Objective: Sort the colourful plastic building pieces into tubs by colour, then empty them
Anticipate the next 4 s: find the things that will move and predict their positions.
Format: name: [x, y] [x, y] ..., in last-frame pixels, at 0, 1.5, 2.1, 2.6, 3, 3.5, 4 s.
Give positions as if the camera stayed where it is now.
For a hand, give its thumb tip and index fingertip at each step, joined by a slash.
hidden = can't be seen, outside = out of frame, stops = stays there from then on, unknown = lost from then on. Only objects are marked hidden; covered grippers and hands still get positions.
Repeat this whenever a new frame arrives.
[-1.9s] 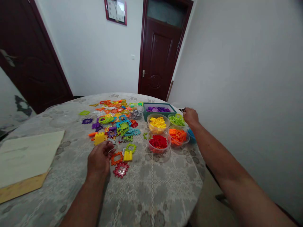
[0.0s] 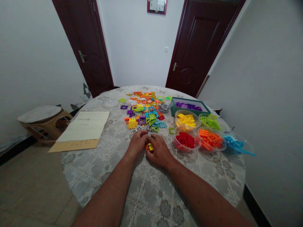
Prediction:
yellow ridged block: [150, 147] [155, 143] [151, 140] [163, 134] [164, 131] [186, 116] hidden
left hand: [149, 136]/[149, 133] [157, 137]/[160, 137] [150, 131]/[158, 132] [151, 133]/[155, 132] [150, 132]/[152, 131] [154, 133]/[154, 134] [156, 136]/[158, 135]
right hand: [149, 150]/[146, 138] [153, 143]/[151, 137] [149, 142]/[147, 133] [167, 129]/[162, 127] [164, 129]/[163, 127] [187, 116]/[186, 115] [171, 126]/[169, 123]

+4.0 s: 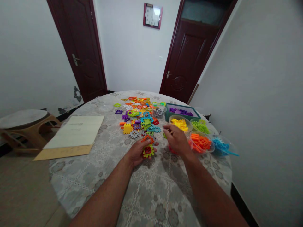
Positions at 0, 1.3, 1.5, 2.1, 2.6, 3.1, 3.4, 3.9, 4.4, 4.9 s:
red toothed square piece: [148, 151] [148, 149] [148, 150] [149, 151] [149, 152] [150, 157] [149, 153] [148, 144] [149, 143] [146, 147]
orange toothed frame piece: [148, 139] [147, 140] [148, 140] [148, 140] [148, 141] [151, 144] [156, 138] [164, 132] [168, 131] [197, 126]
lime green gear ring: [149, 151] [150, 150] [150, 150] [149, 150] [150, 152] [151, 156] [151, 153] [150, 141] [152, 139] [150, 139]
small grey plastic piece: hidden [176, 136] [173, 127] [164, 107] hidden hidden hidden hidden hidden hidden
left hand: [152, 140]/[154, 140] [152, 144]/[152, 139] [153, 144]/[153, 140] [152, 144]/[152, 141] [154, 146]/[155, 143] [156, 151]/[159, 148] [154, 149]/[156, 145] [148, 146]/[149, 134] [150, 145]/[149, 135] [149, 143]/[148, 137]
right hand: [166, 130]/[164, 128] [183, 138]/[179, 135] [178, 126]/[175, 124] [168, 104]/[166, 103] [157, 138]/[151, 133] [155, 144]/[152, 140] [160, 139]/[157, 137] [168, 133]/[166, 132] [174, 133]/[170, 131] [206, 132]/[201, 128]

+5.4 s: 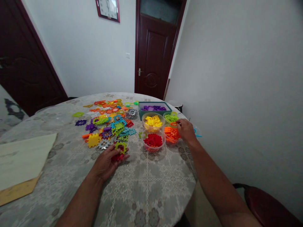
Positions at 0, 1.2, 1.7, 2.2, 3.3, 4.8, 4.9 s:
red toothed square piece: [118, 156] [120, 158] [122, 160] [123, 157] [126, 153] hidden hidden
orange toothed frame piece: [174, 125] [170, 130] hidden hidden hidden hidden hidden
lime green gear ring: [121, 148] [121, 149] [123, 151] [130, 148] [169, 118] hidden hidden
left hand: [121, 152]/[120, 146] [122, 151]/[121, 146] [123, 151]/[124, 147] [127, 155]/[127, 145] [126, 154]/[125, 147] [84, 151]/[77, 148] [87, 151]/[77, 145]
right hand: [179, 124]/[176, 123] [177, 134]/[175, 132] [150, 144]/[145, 140] [137, 151]/[133, 150] [159, 134]/[156, 133] [114, 134]/[125, 126] [122, 126]/[130, 124]

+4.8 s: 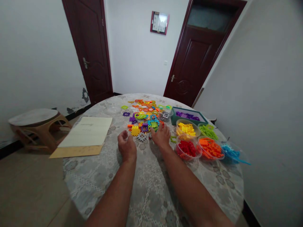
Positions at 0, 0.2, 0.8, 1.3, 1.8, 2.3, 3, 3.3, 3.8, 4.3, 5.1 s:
yellow toothed square plate: [135, 131] [135, 130] [144, 136] [148, 139] [144, 139] [147, 142] [146, 141] [146, 141] [151, 136] [149, 136] [146, 136]
bunch of blue and green toothed pieces: [154, 125] [153, 127] [149, 135] [154, 144] [152, 145] [148, 149] [149, 144] [151, 144] [153, 140] [149, 141] [152, 147]
left hand: [131, 135]/[126, 131] [132, 136]/[126, 129] [146, 141]/[145, 132] [151, 139]/[151, 134] [148, 137]/[147, 134] [144, 137]/[145, 134] [143, 140]/[144, 135] [145, 139]/[148, 136] [149, 135]/[152, 134] [149, 133]/[152, 134] [153, 137]/[147, 135]
right hand: [152, 129]/[160, 124] [158, 124]/[164, 124] [149, 135]/[148, 134] [158, 137]/[152, 139] [157, 138]/[152, 138] [154, 140]/[148, 139] [149, 144]/[148, 143] [149, 142]/[148, 142] [157, 134]/[155, 135] [153, 136]/[150, 133] [159, 133]/[154, 132]

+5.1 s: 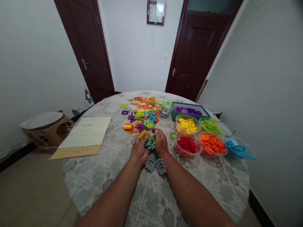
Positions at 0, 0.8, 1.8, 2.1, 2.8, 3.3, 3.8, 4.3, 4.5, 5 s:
yellow toothed square plate: [143, 134] [136, 133] [140, 133] [142, 133] [146, 138] [149, 142] hidden hidden hidden [153, 139]
grey toothed square piece: [161, 166] [160, 171] [156, 165] [162, 149] [164, 147] [162, 147] [162, 136] [161, 110] hidden hidden
grey toothed square piece: [151, 163] [151, 163] [151, 173] [160, 152] [157, 146] [156, 147] [151, 143] [152, 143] [151, 144] [154, 135]
lime green toothed piece: [151, 141] [144, 137] [147, 138] [149, 140] hidden hidden hidden hidden hidden hidden
bunch of blue and green toothed pieces: [150, 145] [144, 141] [146, 141] [147, 143] [151, 147] stops
left hand: [150, 136]/[145, 133] [142, 132]/[138, 131] [145, 134]/[142, 131] [147, 135]/[144, 133] [153, 136]/[151, 136] [156, 138]/[153, 139] [150, 134]/[149, 137] [149, 133]/[149, 138] [148, 133]/[150, 137] [149, 133]/[152, 135]
right hand: [156, 131]/[151, 130] [166, 171]/[161, 164] [151, 172]/[151, 164] [156, 152]/[156, 149] [162, 144]/[164, 142] [159, 144]/[161, 143] [165, 136]/[161, 129] unknown

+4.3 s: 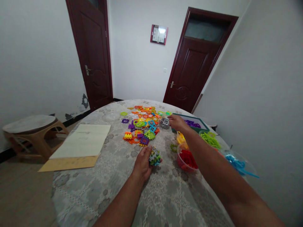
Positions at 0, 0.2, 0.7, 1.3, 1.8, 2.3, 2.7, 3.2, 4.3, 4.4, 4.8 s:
yellow toothed square plate: hidden hidden [156, 151] [153, 150] [156, 148] [169, 143] [189, 137] hidden hidden hidden hidden
grey toothed square piece: [154, 156] [154, 156] [157, 147] [166, 121] hidden hidden hidden hidden hidden hidden hidden
light blue toothed square piece: hidden hidden hidden hidden hidden [156, 163] [156, 162] [157, 162] [160, 153] [161, 154] [162, 153]
bunch of blue and green toothed pieces: [155, 161] [155, 161] [156, 161] [155, 161] [155, 163] [155, 165] [155, 165] [156, 166] [158, 165] [158, 166] [159, 168]
left hand: [153, 145]/[152, 150] [152, 145]/[152, 149] [153, 145]/[155, 147] [154, 152]/[151, 145] [158, 151]/[155, 146] [159, 154]/[157, 149] [159, 151]/[157, 148] [162, 152]/[159, 151] [162, 154]/[160, 148] [163, 155]/[161, 148] [166, 158]/[163, 148]

